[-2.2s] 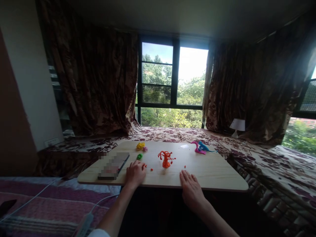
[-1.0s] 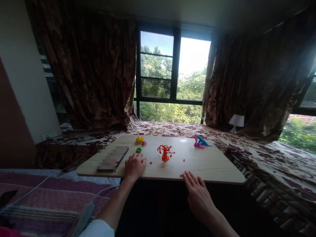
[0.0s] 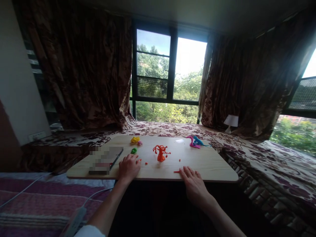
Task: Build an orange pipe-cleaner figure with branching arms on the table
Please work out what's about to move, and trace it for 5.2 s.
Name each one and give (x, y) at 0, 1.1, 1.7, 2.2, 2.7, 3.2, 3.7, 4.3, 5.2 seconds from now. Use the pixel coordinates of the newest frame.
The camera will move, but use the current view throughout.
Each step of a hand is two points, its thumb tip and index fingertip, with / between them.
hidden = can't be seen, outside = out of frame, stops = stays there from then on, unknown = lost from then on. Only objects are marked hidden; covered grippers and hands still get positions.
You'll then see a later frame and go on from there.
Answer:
thin orange strip: (178, 172) (178, 173) (178, 173) (176, 173) (175, 176) (178, 172) (179, 171) (160, 169) (158, 173)
left hand: (138, 161)/(139, 157) (156, 168)/(159, 161) (177, 179)/(179, 174) (175, 177)/(179, 173) (173, 179)/(176, 171) (174, 173)/(176, 175) (179, 173)/(179, 174) (164, 173)/(166, 170) (163, 175)/(161, 170)
right hand: (190, 187)/(181, 170) (192, 188)/(183, 171) (189, 186)/(182, 171) (186, 185)/(178, 171) (184, 185)/(177, 171) (186, 173)/(181, 169) (185, 169)/(182, 170) (180, 159)/(178, 160) (171, 173)/(169, 171)

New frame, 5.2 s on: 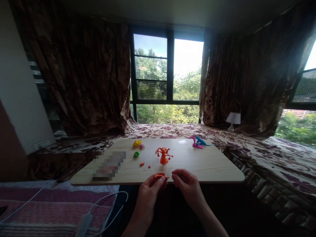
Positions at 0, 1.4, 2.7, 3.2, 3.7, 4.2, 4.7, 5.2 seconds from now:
thin orange strip: (161, 176) (162, 179) (164, 179) (165, 178) (169, 176) (170, 176) (169, 177) (173, 166)
left hand: (166, 178)/(164, 174) (167, 181)/(165, 176) (170, 182)/(168, 178) (170, 181)/(168, 179) (170, 176)/(169, 174) (170, 178)/(169, 177) (167, 178)/(167, 169) (166, 170)/(168, 167)
right hand: (174, 176)/(172, 174) (172, 184)/(172, 172) (174, 183)/(170, 181) (174, 182)/(171, 174) (179, 178)/(176, 175) (176, 181)/(174, 170) (176, 178)/(174, 180) (173, 170)/(170, 168)

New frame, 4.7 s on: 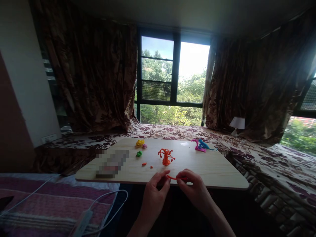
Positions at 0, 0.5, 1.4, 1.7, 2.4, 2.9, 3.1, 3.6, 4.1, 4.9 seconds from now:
thin orange strip: (173, 178) (177, 167) (168, 143) (167, 144) stops
left hand: (171, 179)/(171, 170) (170, 171)/(172, 168) (164, 156)/(163, 151) (165, 155)/(164, 150) (166, 153)/(165, 152) stops
right hand: (180, 180)/(177, 181) (177, 171)/(174, 169) (168, 146)/(167, 147) (168, 148)/(167, 149) (169, 149)/(168, 150) (170, 149)/(168, 150) (170, 149)/(168, 150) (170, 150)/(168, 150) (170, 149)/(168, 151) (188, 162)/(185, 162)

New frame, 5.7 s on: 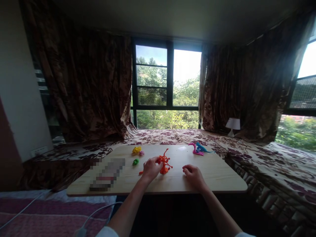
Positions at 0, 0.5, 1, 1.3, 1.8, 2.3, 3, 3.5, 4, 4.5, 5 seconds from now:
thin orange strip: (165, 152) (166, 152) (162, 159) (166, 159) hidden hidden hidden hidden hidden hidden hidden
left hand: (163, 163)/(163, 161) (163, 161)/(163, 161) (162, 161)/(162, 161) (163, 162)/(162, 161) (155, 164)/(154, 159) (160, 174)/(157, 171) (162, 168)/(163, 167) (159, 175)/(161, 175) (159, 174)/(160, 175) (167, 166)/(165, 170) (161, 164)/(160, 166)
right hand: (186, 169)/(183, 169) (167, 148)/(168, 148) (166, 160)/(163, 158) (179, 161)/(176, 160) (186, 166)/(183, 164) stops

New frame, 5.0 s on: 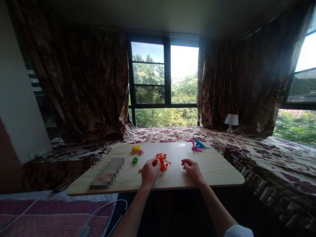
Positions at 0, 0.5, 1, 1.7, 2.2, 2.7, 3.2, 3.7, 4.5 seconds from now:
left hand: (159, 161)/(159, 162) (157, 161)/(157, 163) (155, 159)/(155, 160) (158, 160)/(158, 160) (157, 158)/(157, 162) (158, 158)/(158, 162) (160, 158)/(158, 162) (160, 158)/(158, 162) (150, 156)/(153, 162)
right hand: (185, 163)/(181, 161) (181, 159)/(173, 151) (168, 159)/(159, 155) (164, 160)/(159, 158) (161, 161)/(157, 160) (161, 161)/(157, 160) (161, 161)/(157, 161) (161, 161)/(158, 161) (160, 158)/(158, 159)

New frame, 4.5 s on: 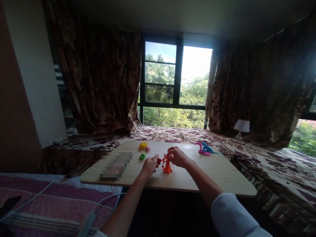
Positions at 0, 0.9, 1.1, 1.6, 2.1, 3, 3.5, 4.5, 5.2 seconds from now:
small orange ball: hidden (154, 172) (155, 171) (178, 184) (194, 174) hidden hidden hidden hidden
left hand: (159, 154)/(161, 160) (150, 166)/(151, 164) (156, 168)/(156, 168) (178, 183)/(179, 185) (172, 182)/(172, 175) (172, 179)/(171, 171) stops
right hand: (168, 158)/(166, 158) (191, 170)/(187, 169) (191, 175)/(186, 175) (181, 190)/(177, 185) (196, 174)/(192, 173) (199, 176)/(195, 177) (199, 188)/(197, 177) (200, 203)/(197, 180) (200, 204)/(191, 180)

